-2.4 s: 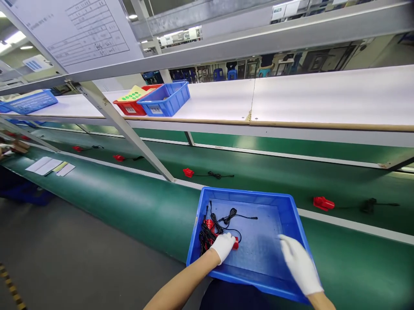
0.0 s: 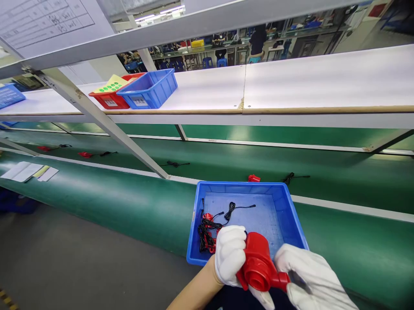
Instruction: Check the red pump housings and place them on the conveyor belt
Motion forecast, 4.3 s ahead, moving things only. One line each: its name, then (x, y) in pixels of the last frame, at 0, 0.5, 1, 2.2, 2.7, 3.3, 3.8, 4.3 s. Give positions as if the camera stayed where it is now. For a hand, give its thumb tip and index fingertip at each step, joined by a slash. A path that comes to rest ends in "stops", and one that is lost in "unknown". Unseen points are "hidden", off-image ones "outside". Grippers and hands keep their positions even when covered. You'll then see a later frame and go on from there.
red pump housing with black cord: hidden hidden (269, 267) outside (413, 166) (330, 184) stops
red pump housing with black cord: hidden hidden hidden (224, 231) (224, 231) (224, 231) (222, 233) (236, 233)
right hand: (284, 288)/(288, 287) (265, 307)/(276, 300) (265, 280)/(285, 290) outside (404, 171)/(410, 178) (314, 207)/(318, 204) (304, 223)/(298, 219) (233, 239)/(231, 223)

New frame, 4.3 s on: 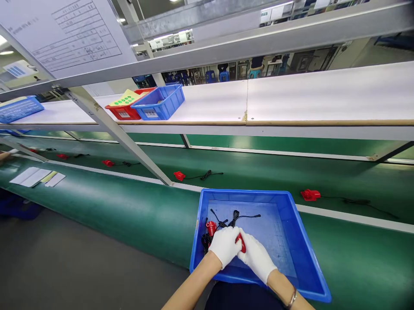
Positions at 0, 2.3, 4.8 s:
red pump housing with black cord: (241, 243) (259, 273) (287, 188)
left hand: (238, 240)/(237, 238) (239, 264)/(235, 243) (226, 249)/(221, 243)
right hand: (238, 249)/(236, 233) (273, 298)/(264, 285) (316, 243)/(316, 240)

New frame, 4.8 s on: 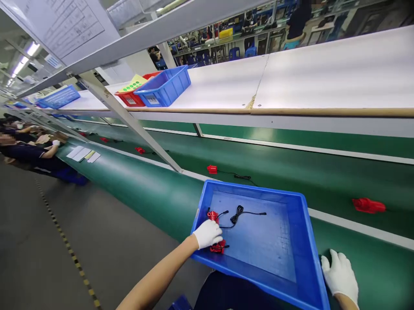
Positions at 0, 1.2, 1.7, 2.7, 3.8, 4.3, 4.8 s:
red pump housing with black cord: (218, 247) (227, 249) (229, 250) (245, 237) (220, 257) (216, 255) (219, 269)
left hand: (222, 240)/(219, 233) (260, 234)/(261, 230) (225, 243)/(228, 238) (242, 228)/(250, 219) (209, 230)/(242, 219) (233, 289)/(233, 231) unknown
right hand: (326, 255)/(328, 252) (234, 236)/(236, 231) (231, 252)/(233, 243) (247, 244)/(248, 247) (244, 269)/(245, 235) (252, 274)/(257, 274) (251, 291)/(245, 265)

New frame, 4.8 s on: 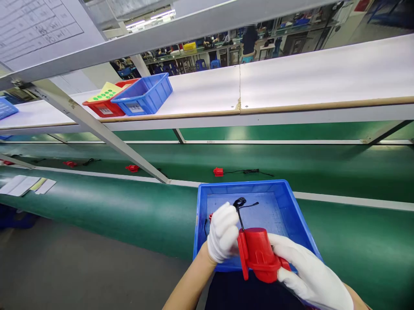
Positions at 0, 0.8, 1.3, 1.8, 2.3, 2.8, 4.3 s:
red pump housing with black cord: (260, 255) (390, 169) (390, 147) (328, 175) stops
red pump housing with black cord: (211, 217) (211, 217) (211, 217) (211, 217) (215, 222) (248, 226) (263, 244)
right hand: (275, 276)/(262, 254) (412, 175)/(394, 199) (389, 152)/(395, 159) (318, 199)/(321, 197) (327, 226)/(323, 223) unknown

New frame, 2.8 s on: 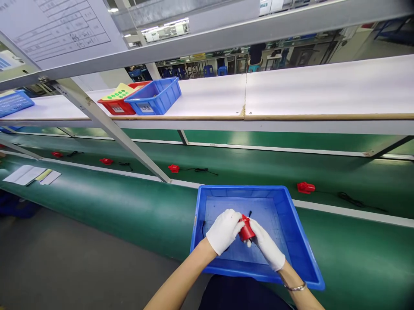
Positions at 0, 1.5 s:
red pump housing with black cord: (246, 229) (259, 246)
left hand: (242, 223)/(241, 221) (237, 221)/(256, 230)

